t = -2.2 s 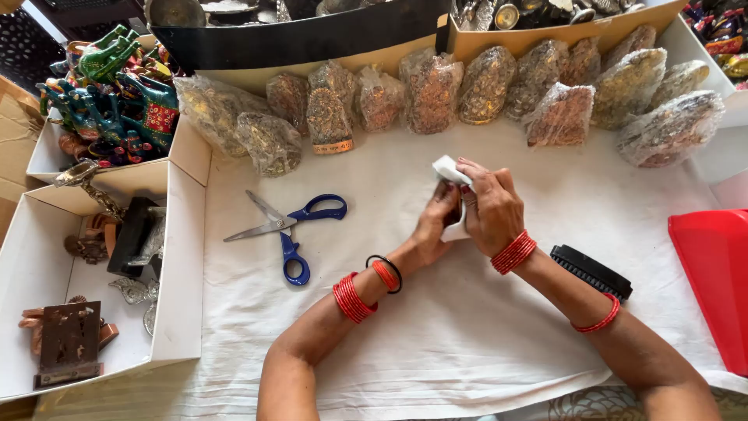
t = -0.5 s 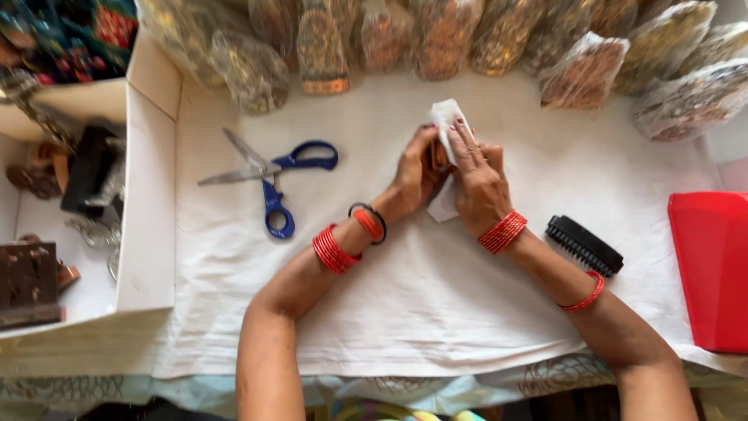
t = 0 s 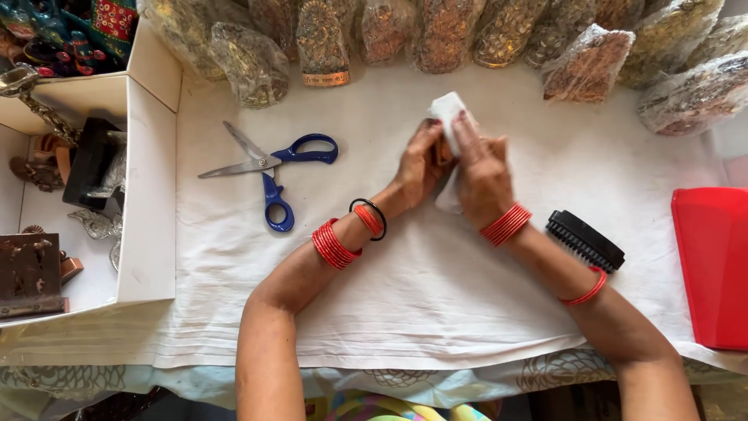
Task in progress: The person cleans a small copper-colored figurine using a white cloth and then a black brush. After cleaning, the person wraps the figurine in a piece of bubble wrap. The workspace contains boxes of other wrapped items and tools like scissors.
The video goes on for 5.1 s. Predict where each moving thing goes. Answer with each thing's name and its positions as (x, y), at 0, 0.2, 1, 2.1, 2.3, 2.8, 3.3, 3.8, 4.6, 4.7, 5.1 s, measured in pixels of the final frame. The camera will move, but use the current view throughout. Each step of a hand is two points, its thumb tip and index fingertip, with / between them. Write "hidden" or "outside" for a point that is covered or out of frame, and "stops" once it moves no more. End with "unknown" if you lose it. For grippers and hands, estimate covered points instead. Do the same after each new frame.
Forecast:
small copper figurine: (442, 152) (461, 124) (449, 155) (452, 148) (455, 145) (463, 139) (469, 134) (474, 136) (456, 157) (460, 152) (457, 139)
white cloth: (449, 123) (436, 131) (463, 134) (464, 121) (446, 129) (440, 126) (439, 128) (443, 126) (463, 131) (470, 146) (452, 132)
left hand: (436, 124)/(451, 117) (411, 107)/(450, 108) (438, 125)/(449, 132) (443, 119)/(453, 126) (427, 111)/(444, 115) (420, 112)/(456, 112) (425, 117)/(460, 116) (414, 112)/(471, 121) (459, 126)/(465, 121) (465, 135)/(465, 133) (443, 120)/(454, 116)
right hand: (466, 150)/(459, 123) (444, 163)/(444, 132) (475, 137)/(475, 106) (473, 149)/(478, 118) (461, 160)/(455, 129) (453, 172)/(444, 133) (452, 169)/(445, 138) (452, 168)/(450, 138) (478, 143)/(478, 113) (486, 142)/(482, 109) (461, 153)/(465, 123)

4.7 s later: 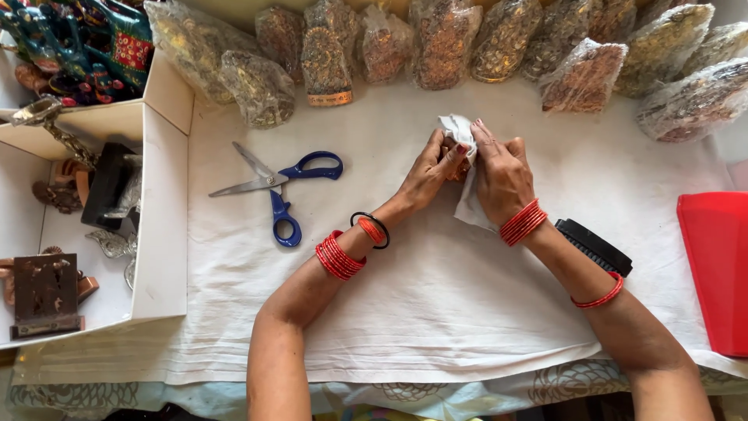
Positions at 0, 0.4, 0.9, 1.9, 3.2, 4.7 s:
small copper figurine: (457, 164) (453, 151) (448, 135) (471, 144) hidden hidden
white cloth: (465, 158) (448, 145) (472, 174) (473, 183) (460, 122) (427, 141)
left hand: (460, 148)/(461, 146) (438, 134)/(450, 130) (450, 141)/(440, 121) (468, 151)/(461, 150) (438, 126)/(450, 134) (410, 121)/(459, 122)
right hand: (481, 153)/(475, 123) (458, 165)/(460, 136) (488, 149)/(482, 124) (485, 156)/(496, 112) (478, 170)/(466, 129) (449, 176)/(432, 146)

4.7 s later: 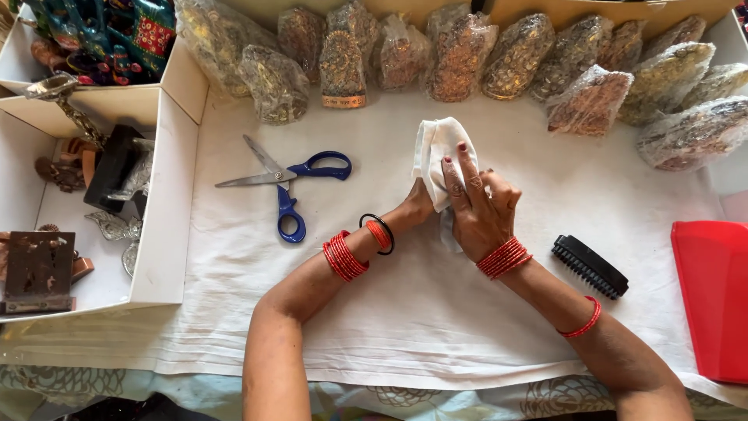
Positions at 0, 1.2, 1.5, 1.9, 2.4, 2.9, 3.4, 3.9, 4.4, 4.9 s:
small copper figurine: hidden (435, 163) (465, 153) (449, 166) (447, 168) (441, 166) (435, 175) (442, 171) (450, 172) (458, 177)
white cloth: (441, 154) (450, 149) (438, 153) (458, 156) (456, 159) (456, 149) (444, 164) (452, 164) (462, 166) (467, 159)
left hand: (422, 134)/(469, 140) (420, 133)/(440, 155) (414, 126)/(437, 131) (442, 141)/(457, 154) (437, 142)/(455, 155) (425, 139)/(450, 154) (423, 135)/(426, 153) (434, 141)/(438, 155) (445, 151)/(447, 162) (468, 163)/(466, 164)
right hand: (458, 191)/(446, 160) (461, 184)/(452, 155) (457, 195)/(439, 165) (476, 170)/(469, 140) (476, 178)/(466, 138) (473, 172)/(458, 147) (458, 203)/(442, 163) (460, 194)/(453, 160) (473, 188)/(463, 155) (469, 196)/(471, 158)

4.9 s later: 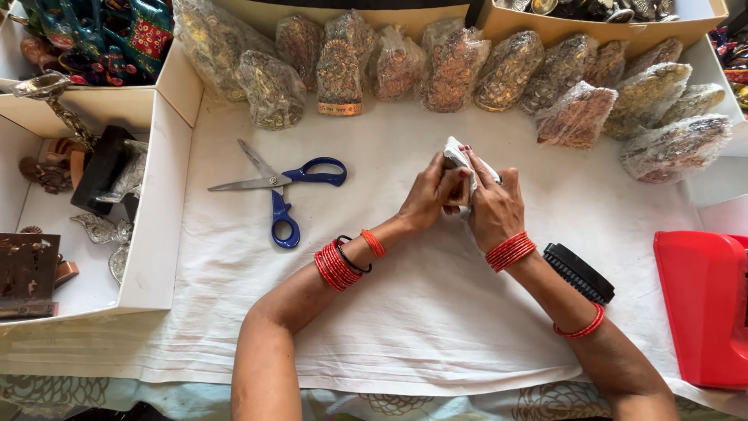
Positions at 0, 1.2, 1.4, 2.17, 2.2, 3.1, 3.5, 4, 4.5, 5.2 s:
small copper figurine: (453, 181) hidden hidden (455, 174) (454, 169) (431, 146) (427, 141) (436, 143) stops
white cloth: (462, 164) (456, 172) (443, 161) (477, 187) (481, 184) (465, 169) (468, 202) (461, 191) (460, 189) (465, 197)
left hand: (464, 167)/(461, 169) (444, 158)/(463, 179) (425, 152)/(456, 167) (446, 153)/(452, 157) (444, 150)/(457, 154) (441, 152)/(445, 135) (435, 146)/(435, 127) (445, 153)/(444, 133) stops
right hand: (463, 200)/(466, 162) (470, 179)/(467, 146) (451, 195)/(448, 167) (497, 170)/(495, 152) (503, 168)/(502, 150) (474, 192)/(469, 148) (474, 187)/(459, 171) (469, 195)/(460, 164) (463, 193)/(458, 164) (478, 193)/(467, 167)

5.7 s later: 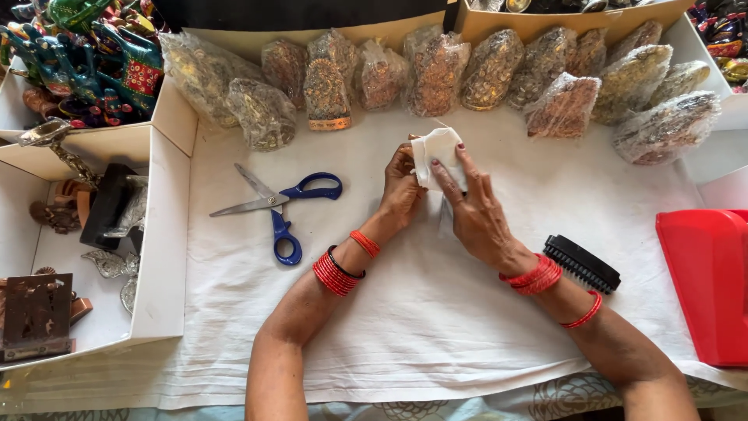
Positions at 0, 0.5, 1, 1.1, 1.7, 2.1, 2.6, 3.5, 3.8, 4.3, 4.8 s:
small copper figurine: (411, 150) (424, 158) (439, 174) (436, 174) (450, 178) (414, 156) (414, 160) (428, 164) (423, 152) stops
white cloth: (437, 160) (449, 173) (455, 193) (454, 192) (458, 203) (440, 184) (441, 194) (461, 190) (441, 183) (438, 190) (440, 191)
left hand: (434, 166)/(425, 149) (442, 174)/(431, 159) (450, 188)/(446, 168) (447, 184)/(444, 164) (443, 185)/(455, 168) (430, 164)/(415, 134) (431, 160)/(424, 146) (434, 161)/(426, 143) (430, 161)/(430, 144) (422, 151)/(432, 140) (427, 154)/(429, 150)
right hand: (458, 196)/(437, 166) (456, 186)/(457, 165) (475, 184)/(469, 159) (473, 184)/(466, 156) (479, 189)/(469, 157) (451, 206)/(445, 167) (447, 203)/(442, 180) (481, 178)/(478, 161) (455, 193)/(453, 173) (455, 202)/(441, 184) (456, 202)/(441, 186)

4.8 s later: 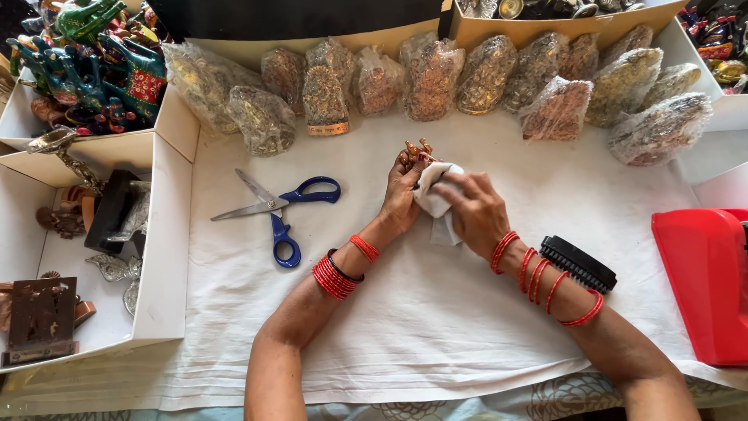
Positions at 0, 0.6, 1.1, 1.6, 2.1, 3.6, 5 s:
small copper figurine: (417, 156) (417, 155) (420, 155) (422, 161) (422, 164) (424, 192) hidden
white cloth: (435, 194) (436, 195) (445, 193) (452, 197) (449, 202) (447, 213) (425, 192)
left hand: (422, 157)/(424, 154) (421, 158)/(424, 155) (424, 161)/(426, 153) (427, 164)/(426, 155) (427, 164)/(428, 161) (421, 163)/(420, 166) (390, 154)/(422, 169)
right hand: (452, 205)/(436, 189) (451, 200)/(437, 185) (462, 191)/(448, 176) (465, 186)/(449, 175) (465, 191)/(448, 179) (447, 199)/(445, 183) (417, 235)/(411, 206)

